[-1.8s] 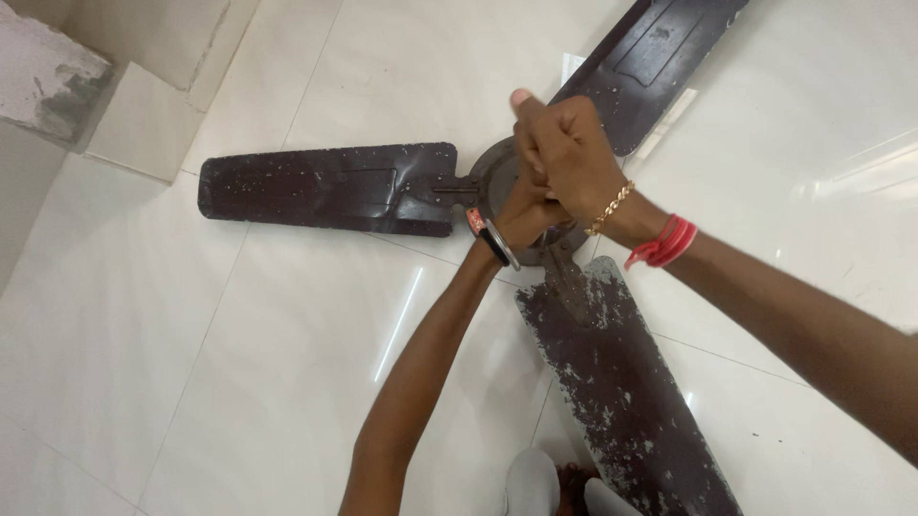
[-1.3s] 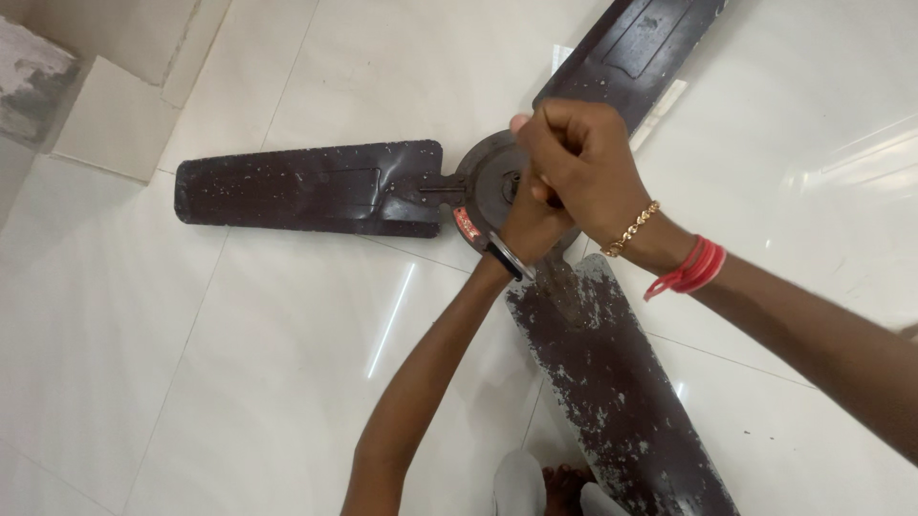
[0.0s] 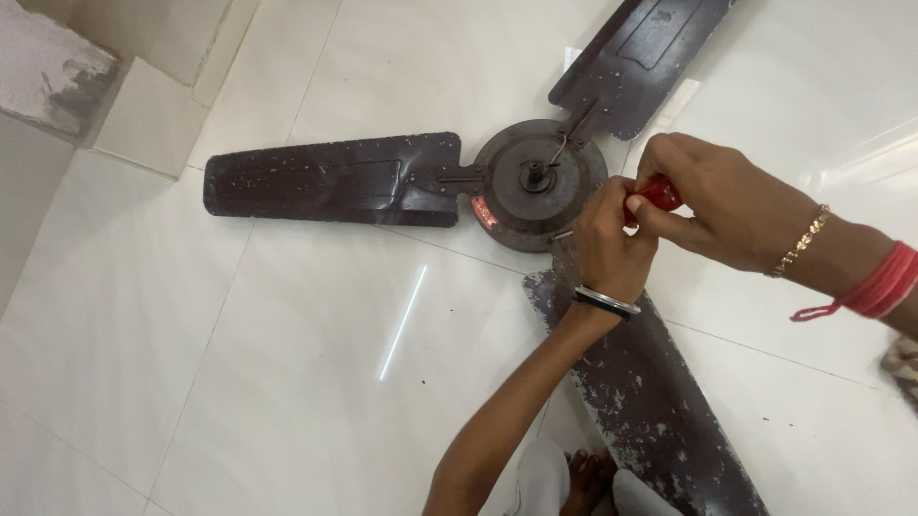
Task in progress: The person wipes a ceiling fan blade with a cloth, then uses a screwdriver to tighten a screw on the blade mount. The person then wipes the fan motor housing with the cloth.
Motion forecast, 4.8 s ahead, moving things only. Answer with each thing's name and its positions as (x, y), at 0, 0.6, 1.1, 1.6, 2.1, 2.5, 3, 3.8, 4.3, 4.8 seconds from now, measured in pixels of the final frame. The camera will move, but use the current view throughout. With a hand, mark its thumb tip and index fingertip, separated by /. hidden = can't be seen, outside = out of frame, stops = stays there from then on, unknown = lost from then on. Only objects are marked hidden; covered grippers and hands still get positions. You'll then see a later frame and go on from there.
red-handled screwdriver: (638, 205) (581, 156) (584, 161) (583, 164) (583, 166) (581, 164) (581, 166) (580, 171) (582, 176) (603, 193)
left hand: (656, 195)/(640, 200) (613, 168)/(602, 140) (608, 176)/(604, 150) (606, 179)/(602, 156) (607, 178)/(603, 155) (606, 177)/(603, 156) (607, 178)/(600, 164) (606, 179)/(597, 167) (616, 180)/(605, 163) (609, 196)/(603, 151)
right hand: (637, 209)/(657, 187) (572, 146)/(596, 127) (573, 152)/(596, 133) (574, 155)/(595, 137) (573, 156)/(595, 138) (572, 156)/(594, 140) (573, 157)/(596, 140) (570, 162)/(598, 144) (531, 152)/(548, 176) (561, 114)/(596, 170)

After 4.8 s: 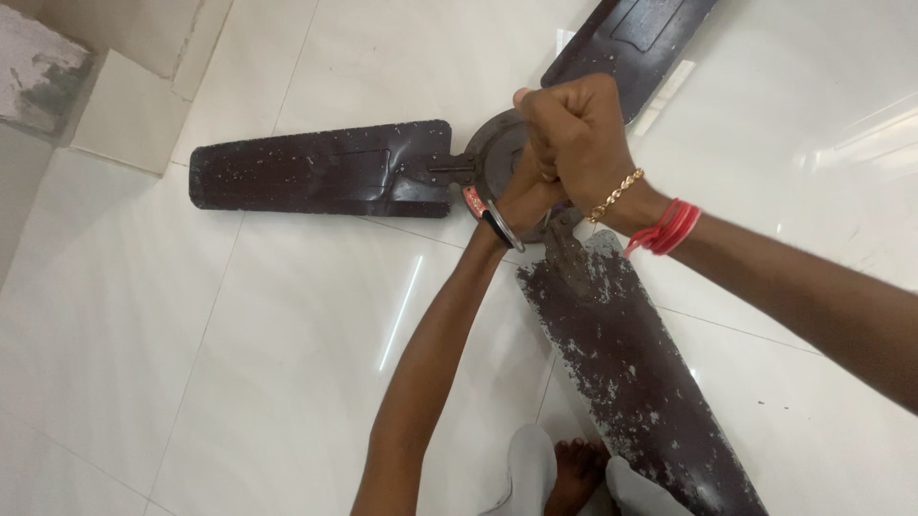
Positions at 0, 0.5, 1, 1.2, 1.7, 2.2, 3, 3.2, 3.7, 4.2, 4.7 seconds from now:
red-handled screwdriver: (577, 177) (600, 194) (624, 212) (726, 206) (728, 214) (721, 247) stops
brown and beige zigzag cloth: (848, 351) (848, 351) (848, 351) (848, 351) (848, 351) outside (472, 133) (409, 100) (292, 23) (374, 66) outside
left hand: (587, 180)/(580, 134) (589, 179)/(582, 126) (676, 228)/(645, 127) (674, 238)/(676, 168) (664, 289)/(644, 278) (638, 299)/(641, 265) (482, 184)/(474, 152) (471, 147)/(465, 122) (467, 146)/(467, 121) (466, 136)/(456, 113) (469, 141)/(470, 124)
right hand: (524, 97)/(562, 155) (540, 91)/(563, 155) (695, 234)/(679, 195) (797, 246)/(798, 219) (762, 267)/(781, 244) (902, 306)/outside (534, 168)/(538, 123) (527, 169)/(523, 122) (546, 189)/(518, 140) (472, 122)/(465, 109) (521, 129)/(522, 101)

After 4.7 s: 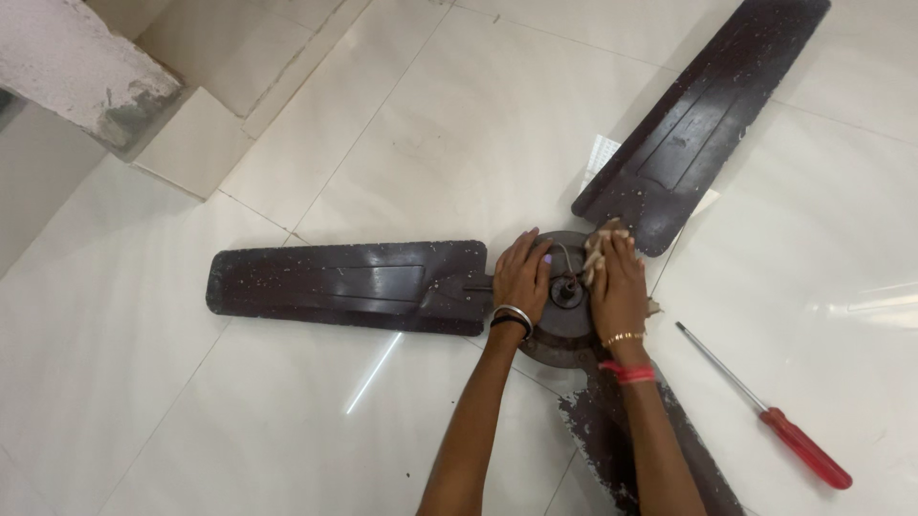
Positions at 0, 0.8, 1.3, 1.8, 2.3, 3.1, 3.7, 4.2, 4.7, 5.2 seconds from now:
brown and beige zigzag cloth: (607, 261) (609, 299) (609, 312) (612, 293) (605, 280) (551, 322) (528, 285) (518, 300) (540, 332) (534, 306)
left hand: (544, 260)/(545, 242) (546, 263)/(549, 243) (546, 264)/(550, 243) (544, 263)/(548, 243) (544, 263)/(548, 243) (497, 264)/(494, 229) stops
right hand: (601, 264)/(603, 238) (595, 320)/(608, 290) (595, 310)/(619, 281) (595, 291)/(612, 266) (597, 282)/(616, 256) (531, 322)/(518, 292) (504, 284)/(520, 256) (498, 306)/(509, 275) (512, 340)/(519, 304) (506, 311)/(521, 274)

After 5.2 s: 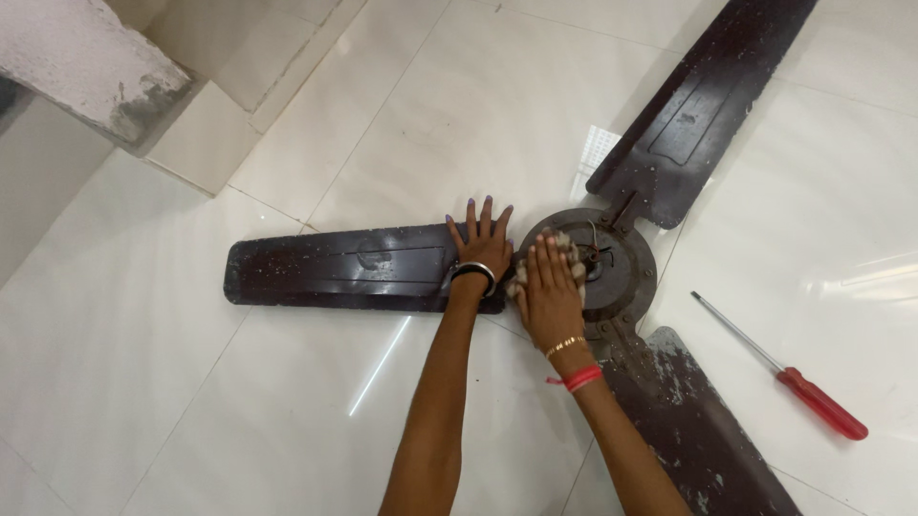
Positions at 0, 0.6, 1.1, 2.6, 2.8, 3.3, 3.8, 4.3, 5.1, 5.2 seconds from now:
brown and beige zigzag cloth: (552, 267) (577, 231) (576, 305) (600, 275) (601, 295) (605, 278) (621, 306) (618, 290) (594, 308) (590, 303)
right hand: (521, 283)/(535, 246) (533, 212)/(572, 189) (551, 317)/(549, 278) (601, 258)/(581, 211) (607, 290)/(612, 234) (605, 268)/(567, 236) (592, 313)/(614, 270) (592, 279)/(615, 235) (565, 294)/(605, 269) (562, 296)/(600, 267)

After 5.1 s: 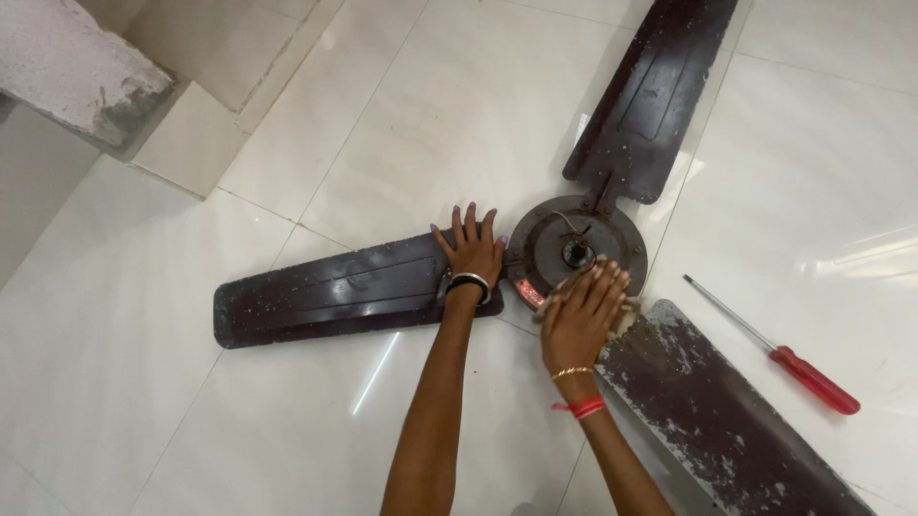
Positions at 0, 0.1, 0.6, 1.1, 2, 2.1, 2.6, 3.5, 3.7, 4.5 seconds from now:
brown and beige zigzag cloth: (591, 304) (587, 299) (596, 281) (555, 292) (552, 296) (569, 311) (547, 308) (553, 223) (577, 206) (563, 207)
right hand: (562, 291)/(600, 264) (558, 293)/(595, 262) (612, 246)/(640, 228) (514, 284)/(514, 248) (518, 292)/(514, 252) (529, 308)/(534, 264) (510, 288)/(513, 247) (516, 209)/(529, 202) (533, 185)/(549, 173) (526, 198)/(547, 219)

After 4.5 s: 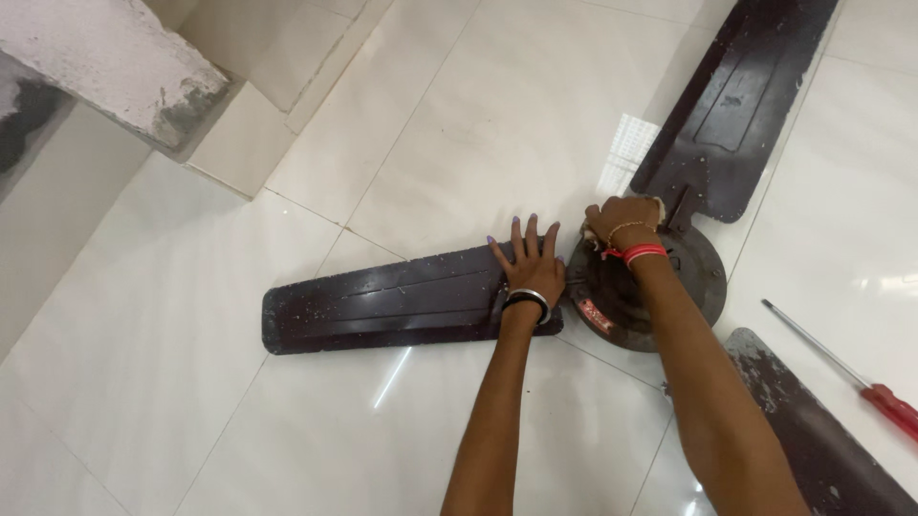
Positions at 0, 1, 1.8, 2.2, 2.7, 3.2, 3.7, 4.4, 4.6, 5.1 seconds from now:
brown and beige zigzag cloth: (625, 219) (594, 260) (691, 244) (710, 272) (689, 236) (709, 288) (691, 235) (691, 239) (720, 284) (892, 324)
left hand: (557, 262)/(552, 226) (565, 283)/(546, 221) (665, 261)/(655, 227) (659, 255)/(653, 226) (660, 256)/(653, 228) (661, 256)/(655, 226) (659, 256)/(654, 229) (661, 255)/(656, 229) (662, 255)/(653, 227) (665, 277)/(650, 261)
right hand: (587, 208)/(607, 230) (651, 223)/(616, 238) (693, 228)/(692, 234) (712, 263)/(713, 268) (697, 224)/(696, 239) (708, 292)/(737, 271) (698, 223)/(697, 228) (700, 241)/(707, 222) (729, 301)/(725, 267) (795, 270)/(793, 285)

